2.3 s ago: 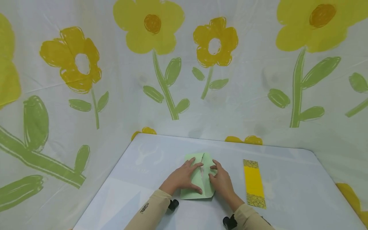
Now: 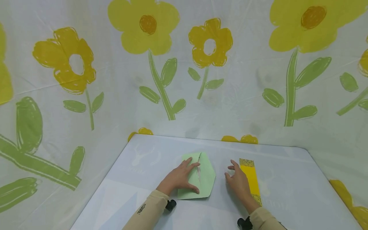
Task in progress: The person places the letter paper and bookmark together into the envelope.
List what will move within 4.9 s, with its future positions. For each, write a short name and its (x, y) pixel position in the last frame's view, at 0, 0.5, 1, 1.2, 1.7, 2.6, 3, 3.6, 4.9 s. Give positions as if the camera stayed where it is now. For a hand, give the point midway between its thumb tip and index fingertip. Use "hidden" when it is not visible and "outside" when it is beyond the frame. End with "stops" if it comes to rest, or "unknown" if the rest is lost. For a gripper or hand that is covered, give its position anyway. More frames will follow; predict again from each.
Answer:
right hand: (229, 168) (232, 168) (236, 169) (237, 169) (241, 171) (248, 173) (252, 175) (251, 176) (249, 176)

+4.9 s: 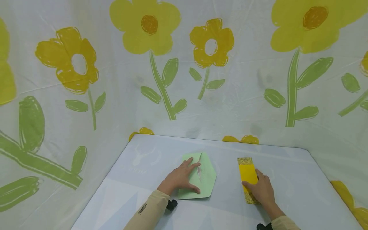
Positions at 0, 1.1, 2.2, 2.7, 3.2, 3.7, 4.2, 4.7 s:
yellow bookmark with gold patterned ends: (248, 179) (247, 178) (239, 175) (236, 175) (233, 174) (231, 174) (230, 173) (226, 172)
right hand: (250, 177) (254, 173) (247, 170) (244, 170) (241, 168) (238, 169) (237, 168) (233, 168)

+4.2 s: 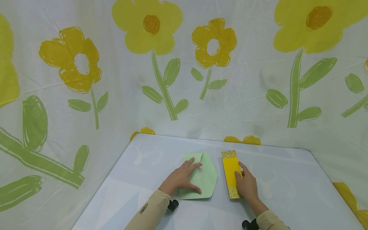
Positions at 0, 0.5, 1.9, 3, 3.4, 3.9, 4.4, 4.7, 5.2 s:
yellow bookmark with gold patterned ends: (232, 174) (228, 173) (222, 172) (218, 172) (216, 172) (214, 173) (212, 173) stops
right hand: (238, 169) (235, 168) (227, 168) (222, 168) (221, 169) (219, 170) (217, 170) stops

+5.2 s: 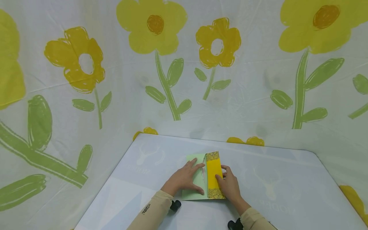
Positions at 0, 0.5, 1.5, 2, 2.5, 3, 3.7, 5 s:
yellow bookmark with gold patterned ends: (214, 174) (213, 174) (211, 174) (210, 175) (209, 175) (208, 175) (207, 175) (204, 170)
right hand: (219, 172) (218, 172) (214, 173) (212, 173) (213, 170) (212, 170) (210, 169) (205, 169)

